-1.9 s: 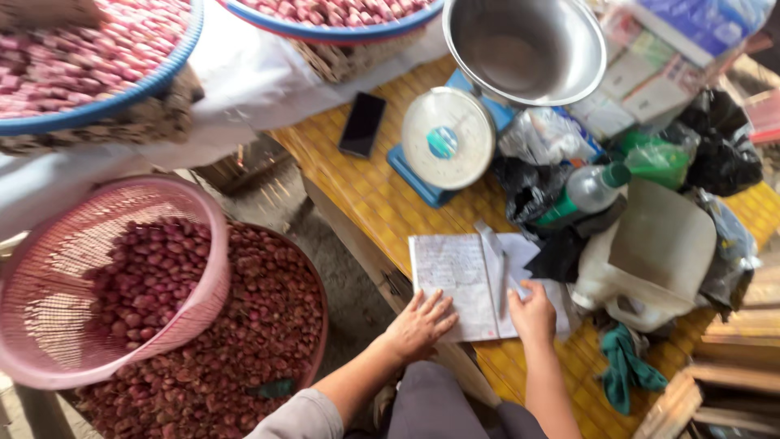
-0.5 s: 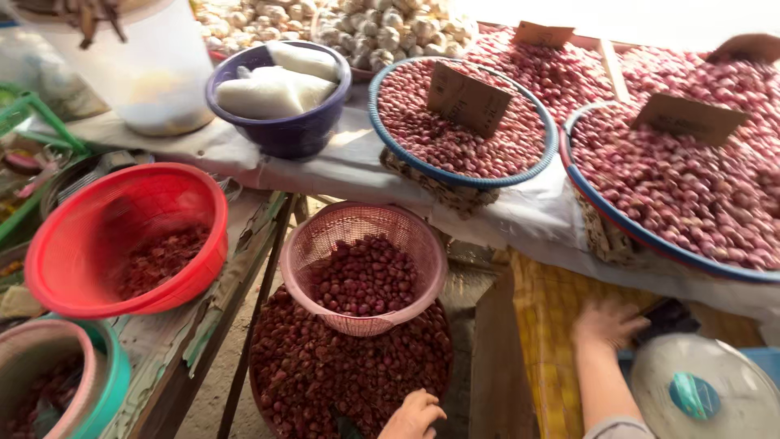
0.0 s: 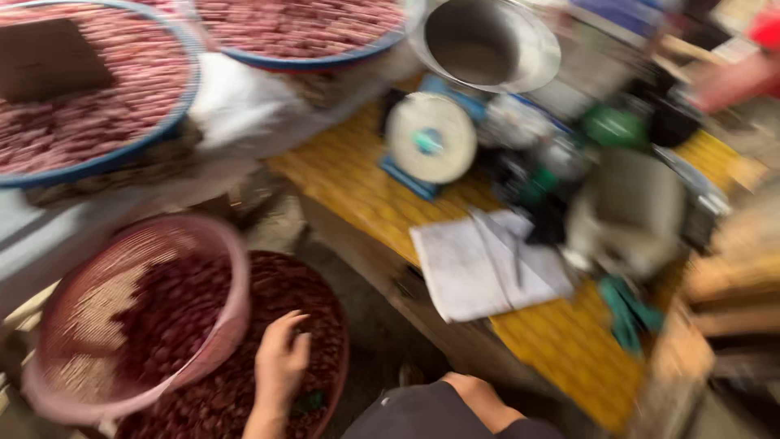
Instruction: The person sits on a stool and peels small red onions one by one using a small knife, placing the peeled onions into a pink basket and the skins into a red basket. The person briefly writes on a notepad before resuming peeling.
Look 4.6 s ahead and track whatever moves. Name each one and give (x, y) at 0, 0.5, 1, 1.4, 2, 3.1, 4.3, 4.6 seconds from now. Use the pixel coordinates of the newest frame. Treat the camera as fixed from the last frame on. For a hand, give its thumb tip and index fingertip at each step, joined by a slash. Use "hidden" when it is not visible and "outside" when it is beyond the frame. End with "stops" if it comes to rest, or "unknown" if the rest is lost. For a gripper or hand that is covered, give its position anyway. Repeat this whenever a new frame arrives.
left hand: (305, 334)/(301, 316) (386, 358)/(387, 333) outside outside outside outside (382, 316)/(386, 286) (293, 269)/(289, 246)
right hand: (441, 396)/(432, 392) outside outside outside outside outside (422, 319)/(431, 302) (360, 293)/(364, 279)

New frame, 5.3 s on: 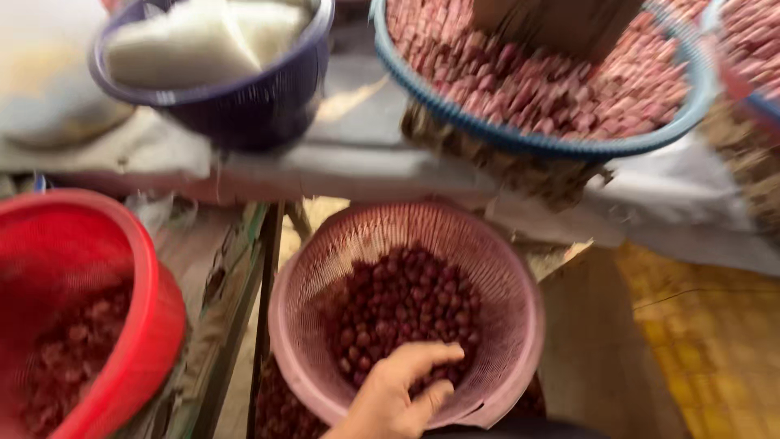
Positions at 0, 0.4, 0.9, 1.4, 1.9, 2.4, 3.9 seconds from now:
left hand: (446, 390)/(454, 355) (429, 371)/(433, 338) outside outside outside outside/(412, 433) outside
right hand: (508, 359)/(522, 348) (530, 385)/(542, 375) outside/(590, 430) outside outside/(444, 412) outside/(429, 431) outside

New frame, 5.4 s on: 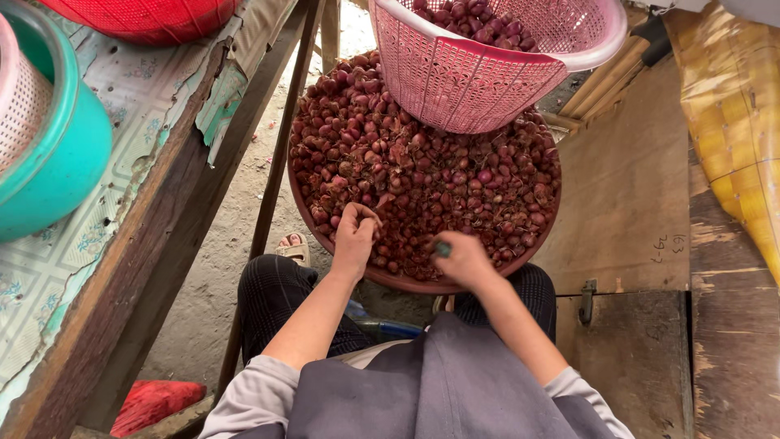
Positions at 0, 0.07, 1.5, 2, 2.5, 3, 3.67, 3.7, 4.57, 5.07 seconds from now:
small knife with green handle: (441, 248) (429, 257) (446, 240) (440, 241) (451, 225) (425, 235) hidden hidden hidden (439, 230)
left hand: (371, 218)/(374, 218) (369, 220)/(375, 220) (410, 230)/(412, 224) (421, 243)/(420, 240) (410, 230)/(417, 229) (412, 230)/(408, 226) stops
right hand: (431, 260)/(431, 246) (424, 267)/(423, 250) (429, 243)/(428, 217) (427, 243)/(431, 234) (440, 230)/(437, 223) (427, 243)/(422, 223) (426, 235)/(418, 225) (427, 235)/(420, 224) unknown

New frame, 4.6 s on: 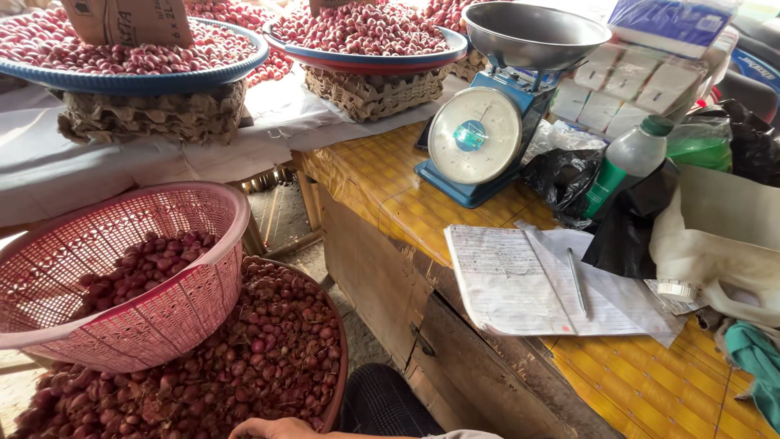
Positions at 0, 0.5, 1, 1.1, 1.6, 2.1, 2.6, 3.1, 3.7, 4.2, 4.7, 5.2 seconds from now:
small knife with green handle: hidden (270, 420) (288, 404) (294, 390) (271, 427) (193, 267) (273, 392) (276, 416) outside (266, 435) (285, 423) (286, 411)

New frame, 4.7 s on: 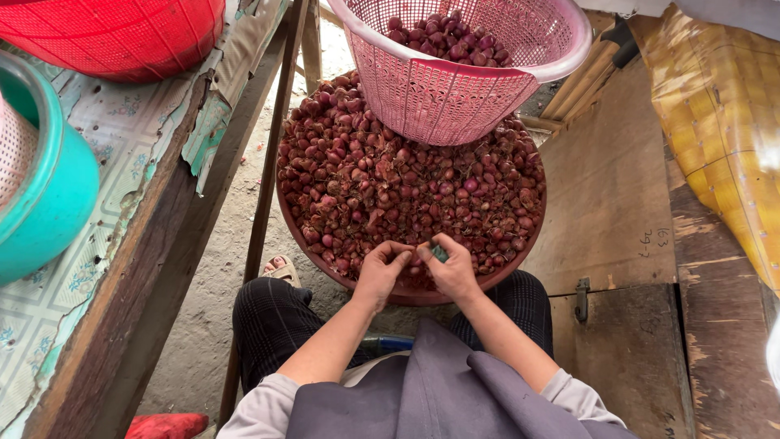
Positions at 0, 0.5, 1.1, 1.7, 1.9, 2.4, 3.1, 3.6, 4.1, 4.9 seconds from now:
small knife with green handle: (439, 252) (442, 244) (443, 240) (427, 255) (419, 250) (438, 246) (433, 267) (425, 264) (425, 265) (437, 266)
left hand: (409, 253)/(412, 252) (417, 268)/(404, 233) (372, 244)/(371, 237) (385, 259)/(391, 249) (398, 246)/(397, 245) (416, 247)/(411, 244) (400, 247)/(400, 237) stops
right hand: (417, 248)/(419, 249) (424, 243)/(427, 245) (431, 241)/(430, 225) (408, 261)/(417, 236) (401, 252)/(406, 244) (421, 243)/(422, 245) (426, 249)/(413, 235) (424, 252)/(413, 239) (423, 253)/(414, 240) (431, 246)/(418, 233)

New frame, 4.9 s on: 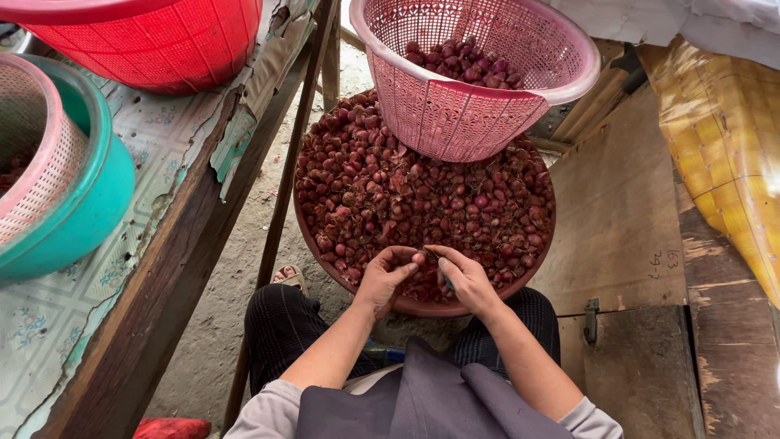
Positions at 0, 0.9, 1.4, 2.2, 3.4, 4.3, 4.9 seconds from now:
small knife with green handle: (446, 280) (431, 269) (447, 268) (499, 218) (439, 249) (454, 246) (432, 257)
left hand: (412, 264)/(414, 253) (424, 270)/(420, 265) (414, 261)/(418, 258) (378, 216)/(380, 211) (412, 241)/(413, 243) (406, 247)/(407, 239) (417, 254)/(409, 248)
right hand: (440, 260)/(429, 247) (432, 267)/(430, 259) (428, 270)/(431, 261) (491, 199)/(474, 191) (421, 248)/(423, 241) (436, 248)/(440, 218) (428, 258)/(422, 243)

